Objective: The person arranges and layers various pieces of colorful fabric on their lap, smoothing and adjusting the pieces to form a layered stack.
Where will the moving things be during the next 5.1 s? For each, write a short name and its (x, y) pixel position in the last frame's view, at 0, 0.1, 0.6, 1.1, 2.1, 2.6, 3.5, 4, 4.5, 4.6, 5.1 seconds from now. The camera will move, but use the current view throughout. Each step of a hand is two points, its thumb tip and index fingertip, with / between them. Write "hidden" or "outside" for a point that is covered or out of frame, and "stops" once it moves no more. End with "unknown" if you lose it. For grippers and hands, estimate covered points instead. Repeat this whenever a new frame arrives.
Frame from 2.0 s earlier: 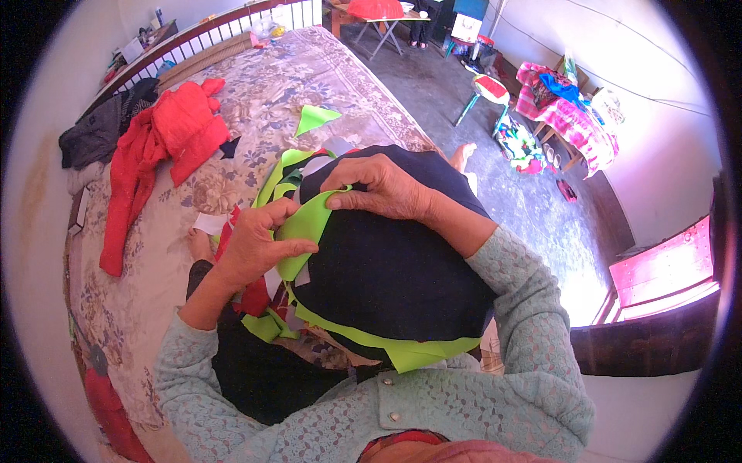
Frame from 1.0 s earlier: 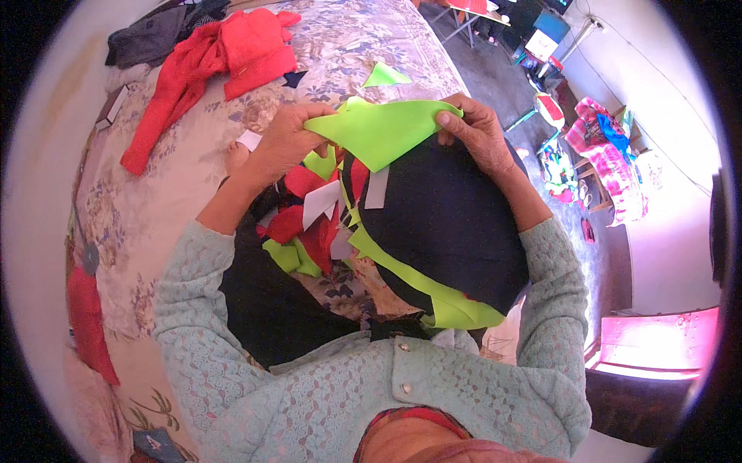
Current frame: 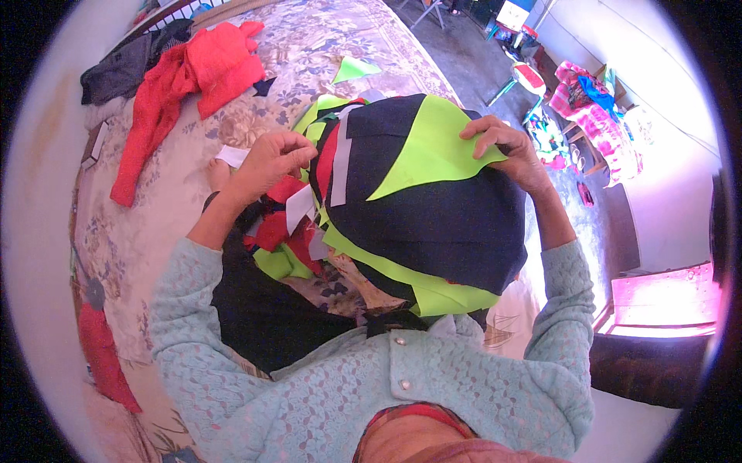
lime green triangular fabric piece: (438, 148) (431, 143) (394, 108) (391, 135) (368, 154) (364, 166) stops
small lime green fabric piece: hidden hidden hidden hidden hidden (302, 165) (285, 117) (321, 134) (327, 141) (326, 141) (327, 118)
left hand: (313, 153)/(313, 158) (314, 155)/(313, 159) (307, 151)/(307, 156) (300, 143)/(302, 149) (283, 161)/(281, 155) (300, 180)/(287, 166) (278, 122)/(278, 112) (324, 116)/(327, 109) (328, 110)/(341, 113) (323, 112)/(336, 114) (314, 114)/(327, 108)
right hand: (478, 162)/(478, 156) (479, 159)/(478, 155) (458, 97)/(468, 109) (443, 121)/(443, 124) (392, 120)/(368, 116) (367, 188)/(344, 161) (366, 177)/(342, 151) (369, 157)/(358, 102) (373, 157)/(364, 132) (371, 151)/(361, 127) (374, 107)/(364, 90)

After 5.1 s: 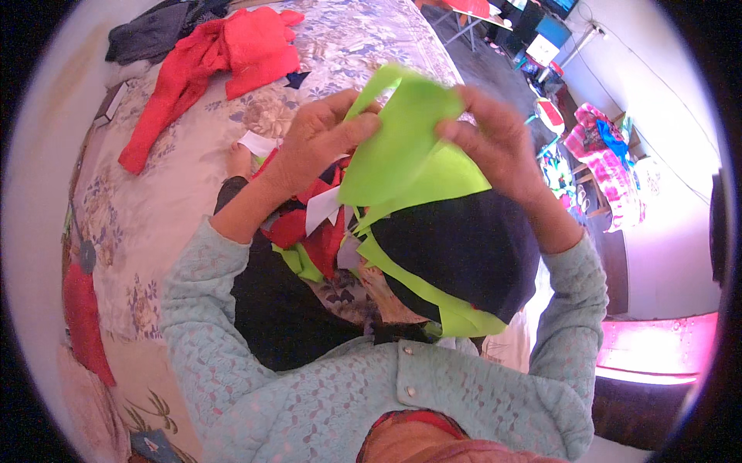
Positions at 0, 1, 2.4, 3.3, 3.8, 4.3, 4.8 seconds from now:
small lime green fabric piece: (400, 133) (486, 199) stops
long lime green fabric strip: hidden hidden hidden hidden (330, 144) (328, 145) (305, 125)
bunch of mixed fabric scraps: (357, 125) (357, 125) (358, 137) (327, 136) (316, 169) stops
left hand: (372, 123)/(383, 118) (340, 120)/(343, 119) (350, 157)/(330, 148) (303, 167)/(305, 133) (284, 165)/(279, 154) (278, 181)/(276, 172) (288, 114)/(289, 114)
right hand: (442, 132)/(432, 112) (536, 149)/(557, 106) (452, 192)/(442, 143) (452, 183)/(444, 137) stops

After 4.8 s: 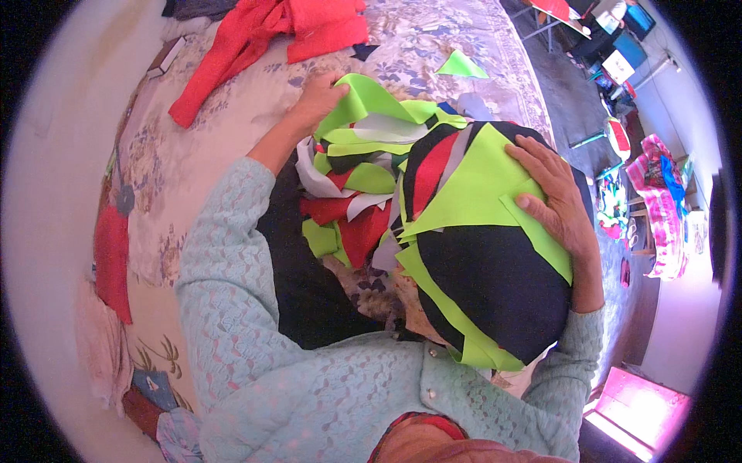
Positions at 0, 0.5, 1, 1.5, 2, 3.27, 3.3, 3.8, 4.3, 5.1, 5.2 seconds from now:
long lime green fabric strip: (365, 102) (448, 68) (633, 134) (573, 174) (502, 190) (508, 214) stops
rounded lime green fabric piece: hidden hidden hidden hidden hidden (345, 145) (346, 143) (341, 104) (443, 70) (556, 192) (511, 237)
left hand: (348, 88)/(348, 88) outside/(462, 7) unknown
right hand: (515, 201)/(514, 148) (524, 196)/(541, 113) (542, 91)/(562, 70) (651, 234)/(660, 226) (575, 300)/(588, 264) (463, 217)/(452, 156) (462, 216)/(452, 155) (456, 208)/(447, 146) (475, 194)/(484, 98) (593, 209)/(596, 191) (551, 275)/(553, 256)

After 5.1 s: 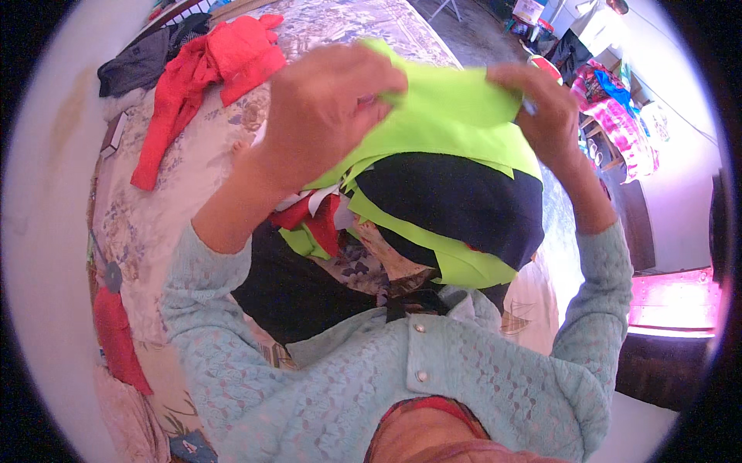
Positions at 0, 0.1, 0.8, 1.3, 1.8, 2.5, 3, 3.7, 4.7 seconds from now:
rounded lime green fabric piece: (446, 95) (435, 151) (411, 174) stops
white oval fabric piece: (325, 126) (325, 126) (325, 126) (325, 126) (325, 126) (320, 119) (315, 152) (323, 162) (313, 153)
bunch of mixed fabric scraps: (311, 151) (311, 151) (311, 151) (311, 151) (313, 160) (309, 147) (298, 190) (304, 197) (304, 197)
left hand: (377, 109)/(391, 88) (379, 166)/(393, 144) (279, 93)/(276, 92) (295, 155)/(292, 146) (319, 151)/(306, 139) (312, 133)/(305, 123) (288, 170)/(285, 150) (317, 164)/(309, 141) (301, 160)/(295, 159)
right hand: (499, 105)/(489, 86) (495, 177)/(485, 158) (400, 162)/(355, 99) (383, 195)/(352, 156) (377, 196)/(348, 160) (375, 192)/(348, 154) (381, 183)/(355, 148) (381, 188)/(356, 153) (374, 186)/(349, 149)

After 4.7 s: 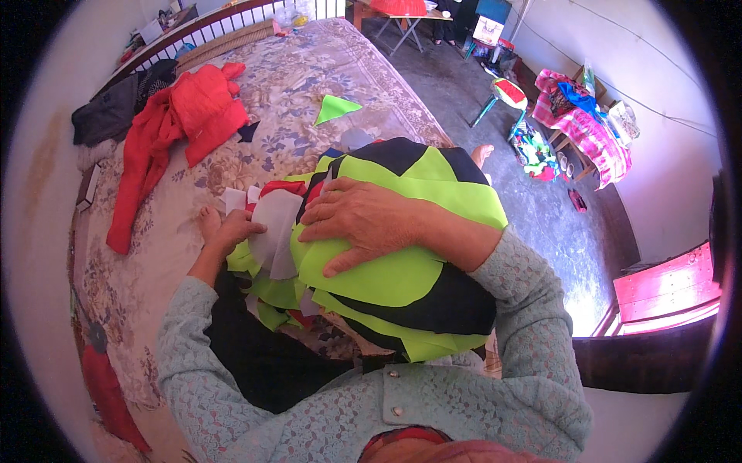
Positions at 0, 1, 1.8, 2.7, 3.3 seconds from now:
white oval fabric piece: (275, 222) (258, 241) (445, 296) (439, 291) (439, 291)
left hand: (263, 231)/(258, 228) (229, 188)/(247, 175) (382, 207)/(378, 189) (254, 221)/(248, 223) (278, 243)/(266, 234)
right hand: (332, 274)/(304, 235) (333, 221)/(317, 146) (502, 231)/(495, 232) (423, 172)/(406, 127) (321, 245)/(305, 208)

